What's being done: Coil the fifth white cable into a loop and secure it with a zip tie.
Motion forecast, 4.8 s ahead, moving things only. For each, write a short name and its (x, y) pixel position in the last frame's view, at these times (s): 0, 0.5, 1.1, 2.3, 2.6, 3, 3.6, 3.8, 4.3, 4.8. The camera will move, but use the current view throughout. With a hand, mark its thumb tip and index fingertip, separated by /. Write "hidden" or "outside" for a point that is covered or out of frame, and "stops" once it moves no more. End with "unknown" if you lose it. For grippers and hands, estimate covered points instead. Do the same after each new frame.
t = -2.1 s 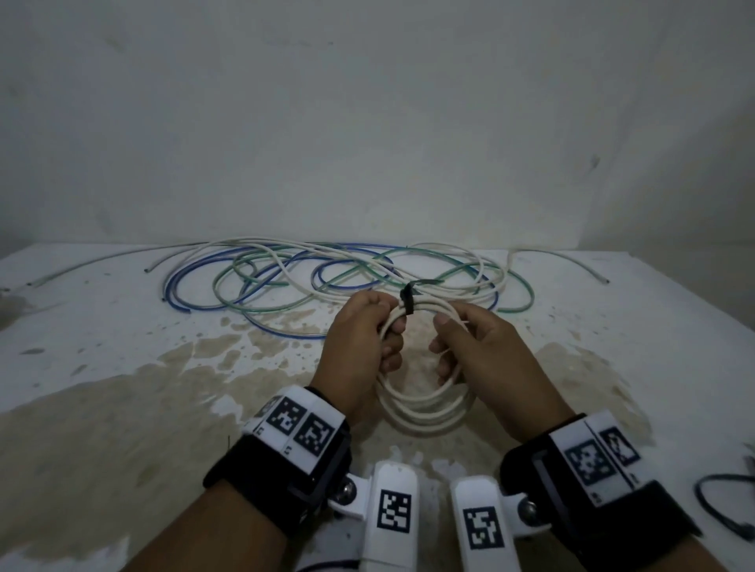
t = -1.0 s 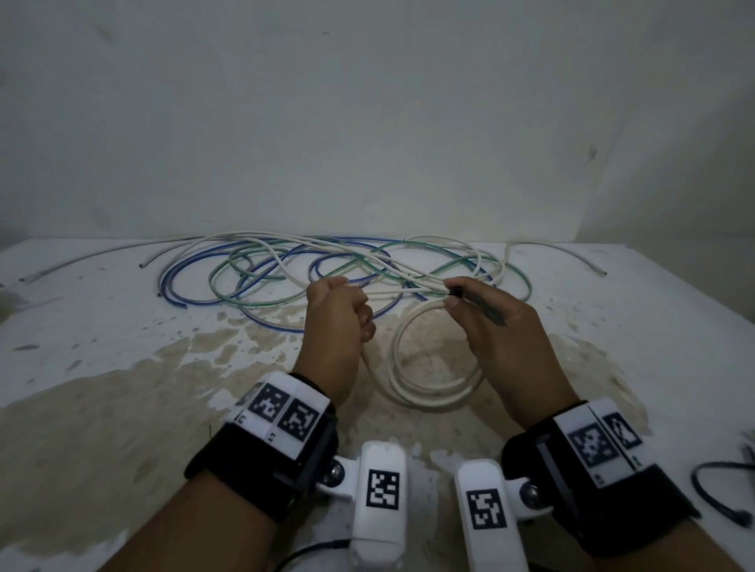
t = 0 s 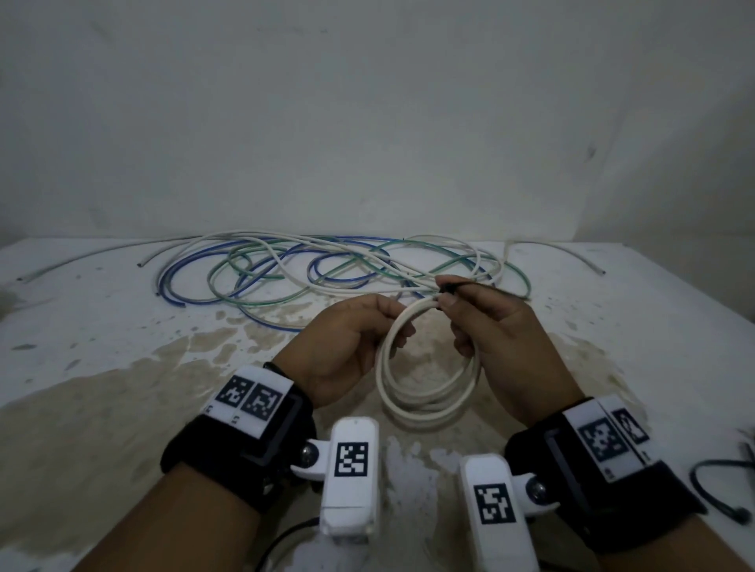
white cable coil with black zip tie: (427, 359) (422, 365) (420, 357) (52, 285) outside outside outside outside outside outside
left hand: (392, 332)/(408, 325) (424, 328)/(414, 299) (413, 294)/(416, 290) outside/(11, 287) outside outside outside outside outside outside
right hand: (444, 294)/(433, 287) (436, 307)/(423, 292) (436, 301)/(427, 288) (126, 254)/(105, 258) outside outside outside outside outside outside

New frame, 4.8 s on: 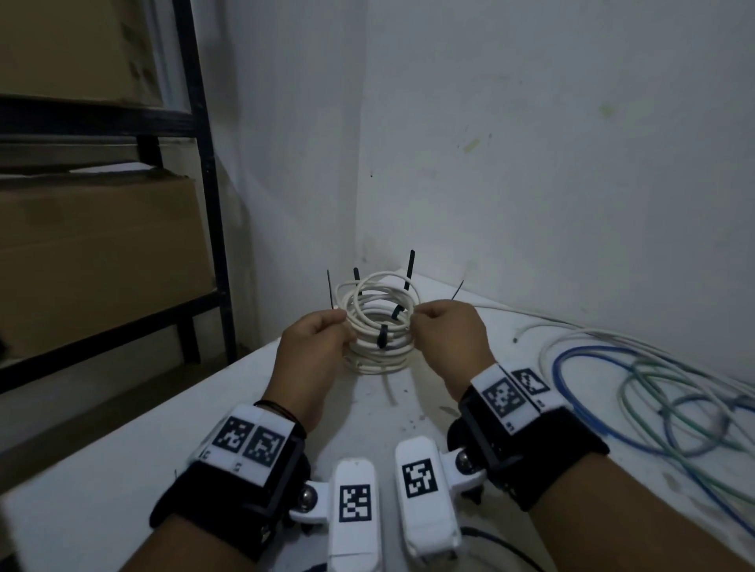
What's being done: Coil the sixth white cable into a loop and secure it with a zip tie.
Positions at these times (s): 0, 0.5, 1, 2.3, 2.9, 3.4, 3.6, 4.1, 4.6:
left hand: (349, 331)/(358, 315) (315, 305)/(326, 295) outside outside outside outside outside outside unknown
right hand: (420, 318)/(404, 328) (480, 396)/(489, 422) outside outside unknown

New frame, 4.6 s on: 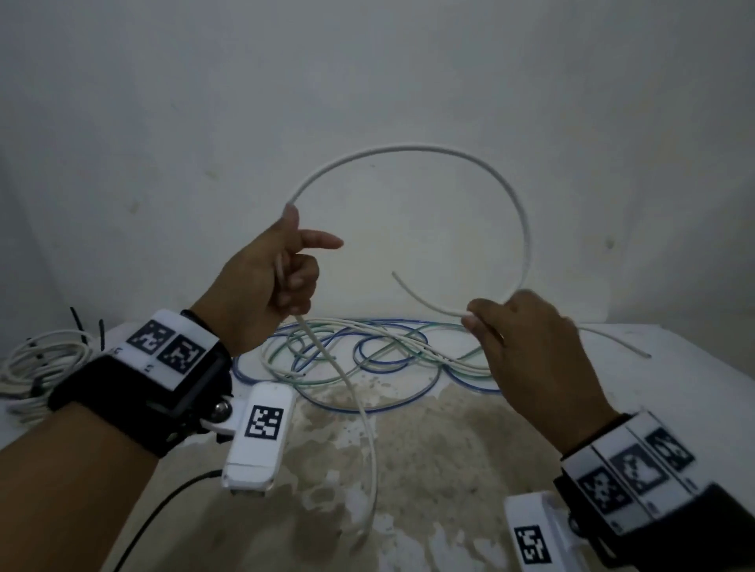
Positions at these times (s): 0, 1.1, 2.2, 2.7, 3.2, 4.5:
white cable: (372, 151) (484, 306) (400, 357) (425, 353) (456, 256) (466, 264)
left hand: (295, 207)/(340, 244) (346, 348)/(339, 369) (378, 302)/(393, 297) (419, 323)/(420, 292) (478, 296)/(444, 294) (427, 254)/(447, 252)
right hand: (469, 314)/(480, 331) (557, 187)/(536, 199) (452, 319)/(428, 313) (417, 320)/(393, 329) (451, 185)/(429, 208) (495, 285)/(472, 310)

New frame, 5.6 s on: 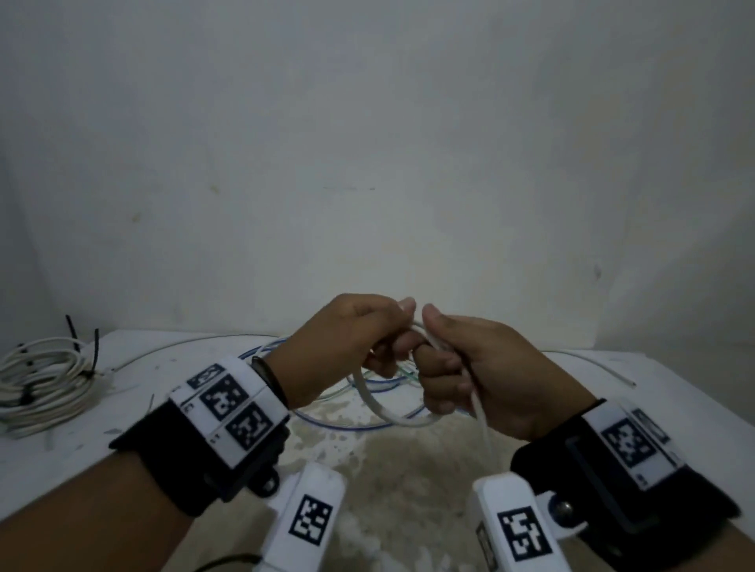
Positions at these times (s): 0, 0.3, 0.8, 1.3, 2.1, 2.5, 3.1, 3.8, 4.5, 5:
white cable: (407, 372) (364, 404) (309, 391) (325, 416) (251, 286) (255, 310) (320, 378) (359, 413) (406, 449) (590, 545)
left hand: (421, 300)/(406, 345) (362, 320)/(369, 339) (296, 338)/(296, 348) (315, 342)/(337, 379) (187, 253)/(189, 264) (206, 275)/(210, 284) (307, 325)/(327, 342) (346, 382)/(350, 404) (395, 366)/(404, 400) (566, 442)/(584, 482)
right hand: (426, 301)/(402, 346) (364, 294)/(361, 345) (298, 312)/(302, 332) (318, 346)/(285, 354) (375, 400)/(355, 407) (367, 403)/(363, 387) (336, 365)/(331, 383) (356, 343)/(392, 364) (414, 390)/(383, 387) (589, 466)/(587, 480)

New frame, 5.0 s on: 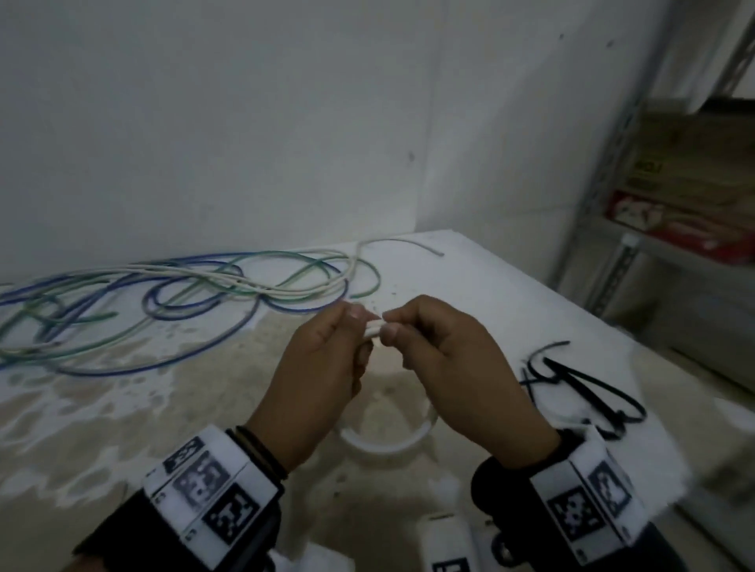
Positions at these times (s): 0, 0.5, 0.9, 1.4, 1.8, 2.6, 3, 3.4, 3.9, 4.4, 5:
white cable: (386, 392) (388, 419) (380, 435) (335, 390) (312, 379) (286, 372) (279, 365) (281, 362) (284, 377) (268, 370) (256, 376)
black zip tie: hidden hidden hidden (507, 329) (406, 299) (298, 323) (298, 304) (297, 282) (281, 285) (226, 302) (232, 324)
left hand: (363, 308)/(381, 340) (373, 356)/(390, 368) (365, 361)/(389, 378) (306, 338)/(331, 338) (284, 332)/(306, 330) (262, 332)/(257, 344) (250, 309)/(256, 327) (259, 304)/(259, 330) (267, 310)/(277, 332) (249, 309)/(259, 324) (240, 311)/(240, 318)
right hand: (382, 324)/(380, 336) (381, 351)/(384, 362) (387, 352)/(402, 383) (485, 396)/(503, 397) (413, 273)/(403, 267) (284, 339)/(269, 322) (276, 339)/(269, 321) (286, 326)/(303, 327) (280, 351)/(290, 345) (264, 323)/(247, 320) (249, 332)/(241, 310)

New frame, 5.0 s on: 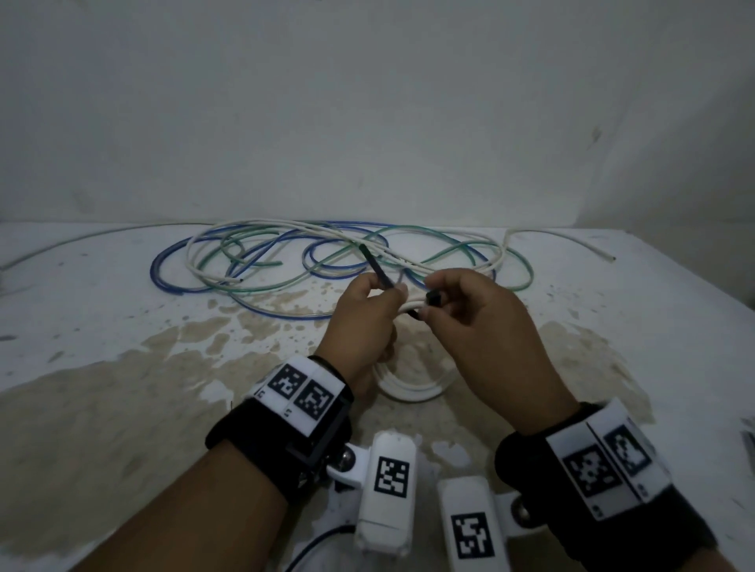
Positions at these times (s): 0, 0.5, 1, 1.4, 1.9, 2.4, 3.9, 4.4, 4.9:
white cable: (414, 354) (419, 358) (432, 359) (432, 359) (442, 360) (445, 360) (448, 359) (450, 360) (454, 345)
black zip tie: (399, 295) (427, 299) (453, 292) (455, 296) (468, 309) (474, 311) (472, 289) (474, 285) (483, 271)
left hand: (403, 283)/(402, 290) (408, 280)/(423, 265) (440, 285)/(450, 311) (447, 286)/(457, 309) (445, 297)/(472, 291) (457, 295)/(470, 296) (428, 297)/(450, 303) (472, 298)/(475, 282) (461, 290)/(467, 278)
right hand: (416, 307)/(421, 283) (449, 286)/(438, 253) (473, 271)/(461, 255) (468, 275)/(456, 262) (473, 285)/(467, 286) (472, 281)/(473, 288) (467, 274)/(463, 291) (472, 277)/(464, 298) (500, 256)/(491, 261)

